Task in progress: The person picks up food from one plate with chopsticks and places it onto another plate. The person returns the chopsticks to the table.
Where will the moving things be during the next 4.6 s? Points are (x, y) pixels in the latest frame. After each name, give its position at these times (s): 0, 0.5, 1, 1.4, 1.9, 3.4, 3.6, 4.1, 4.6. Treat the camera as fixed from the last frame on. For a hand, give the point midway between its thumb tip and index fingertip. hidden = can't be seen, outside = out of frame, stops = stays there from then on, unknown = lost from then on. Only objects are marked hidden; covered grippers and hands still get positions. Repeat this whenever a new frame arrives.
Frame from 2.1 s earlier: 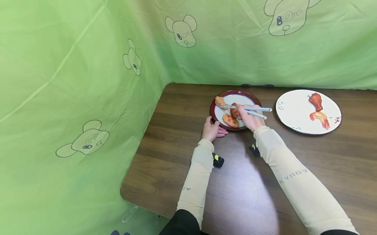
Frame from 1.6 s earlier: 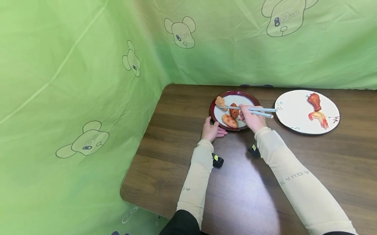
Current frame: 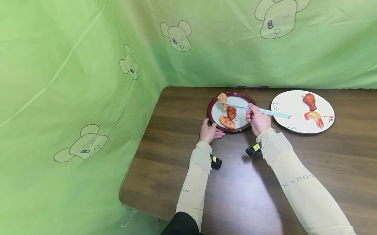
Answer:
pair of light blue chopsticks: (255, 110) (269, 106) (301, 106) (332, 109) (340, 114) (322, 116) (322, 116) (323, 117) (318, 119)
pale breaded chicken drumstick: (223, 99) (236, 93) (265, 89) (291, 88) (300, 92) (297, 99) stops
right hand: (253, 105) (269, 101) (304, 100) (334, 103) (343, 107) (317, 112) (317, 112) (318, 111) (312, 113)

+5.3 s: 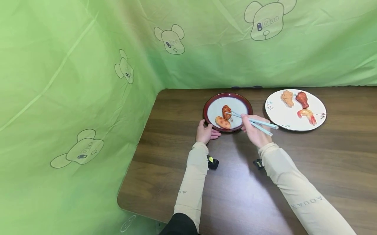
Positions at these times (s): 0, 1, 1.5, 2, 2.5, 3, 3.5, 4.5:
pair of light blue chopsticks: (251, 121) (252, 102) (243, 101) (238, 98) (243, 99) (233, 117) (238, 115) (268, 112)
dark red-brown chicken wing: (227, 112) (227, 112) (227, 112) (227, 112) (227, 112) (227, 111) (231, 110) (241, 103)
right hand: (246, 118) (249, 99) (242, 102) (237, 95) (238, 99) (234, 113) (238, 109) (278, 103)

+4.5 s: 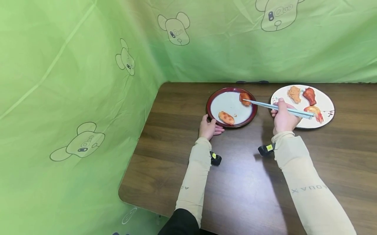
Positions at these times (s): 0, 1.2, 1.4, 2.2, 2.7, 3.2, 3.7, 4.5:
pair of light blue chopsticks: (276, 108) (270, 109) (271, 111) (277, 122) (304, 123) (351, 127) (345, 135) (341, 136)
dark red-brown chicken wing: (245, 99) (240, 99) (240, 101) (244, 107) (266, 101) (307, 100) (303, 111) (301, 113)
right hand: (286, 99) (277, 102) (278, 105) (285, 115) (314, 116) (363, 119) (354, 126) (349, 127)

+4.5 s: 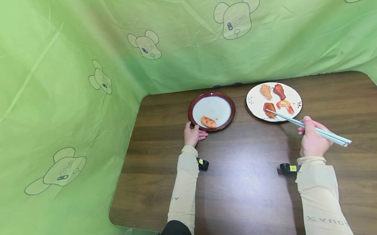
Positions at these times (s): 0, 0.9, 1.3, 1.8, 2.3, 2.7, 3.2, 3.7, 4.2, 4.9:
pair of light blue chopsticks: (306, 126) (311, 126) (317, 125) (285, 122) (240, 134) (228, 136) (223, 130) (233, 120) (233, 117) (234, 116)
light orange grilled chicken wing: (209, 122) (209, 122) (209, 122) (209, 122) (209, 122) (209, 122) (208, 117) (209, 113) (211, 110) (209, 109)
right hand: (311, 117) (318, 117) (325, 116) (288, 115) (237, 130) (225, 133) (220, 127) (233, 114) (235, 109) (237, 108)

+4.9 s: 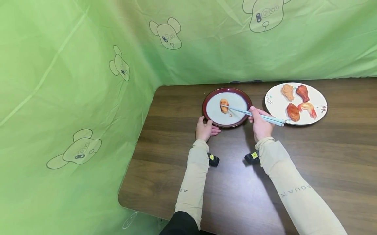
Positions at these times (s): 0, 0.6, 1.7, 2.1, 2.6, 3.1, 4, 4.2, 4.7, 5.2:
pair of light blue chopsticks: (252, 114) (254, 115) (260, 114) (271, 110) (298, 108) (316, 110) (313, 116) stops
light orange grilled chicken wing: (224, 106) (223, 107) (226, 103) (236, 97) (259, 90) (277, 90) (278, 99) stops
right hand: (256, 106) (258, 108) (265, 106) (278, 101) (306, 99) (326, 103) (322, 108) stops

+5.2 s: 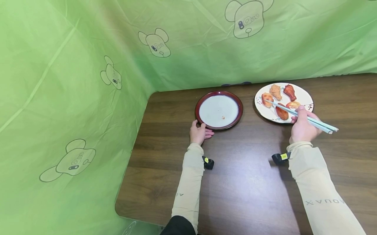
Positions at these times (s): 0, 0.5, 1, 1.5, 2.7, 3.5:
pair of light blue chopsticks: (299, 115) (304, 115) (278, 116) (272, 138) (256, 153) hidden
right hand: (306, 106) (311, 106) (279, 111) (265, 139) (261, 159) unknown

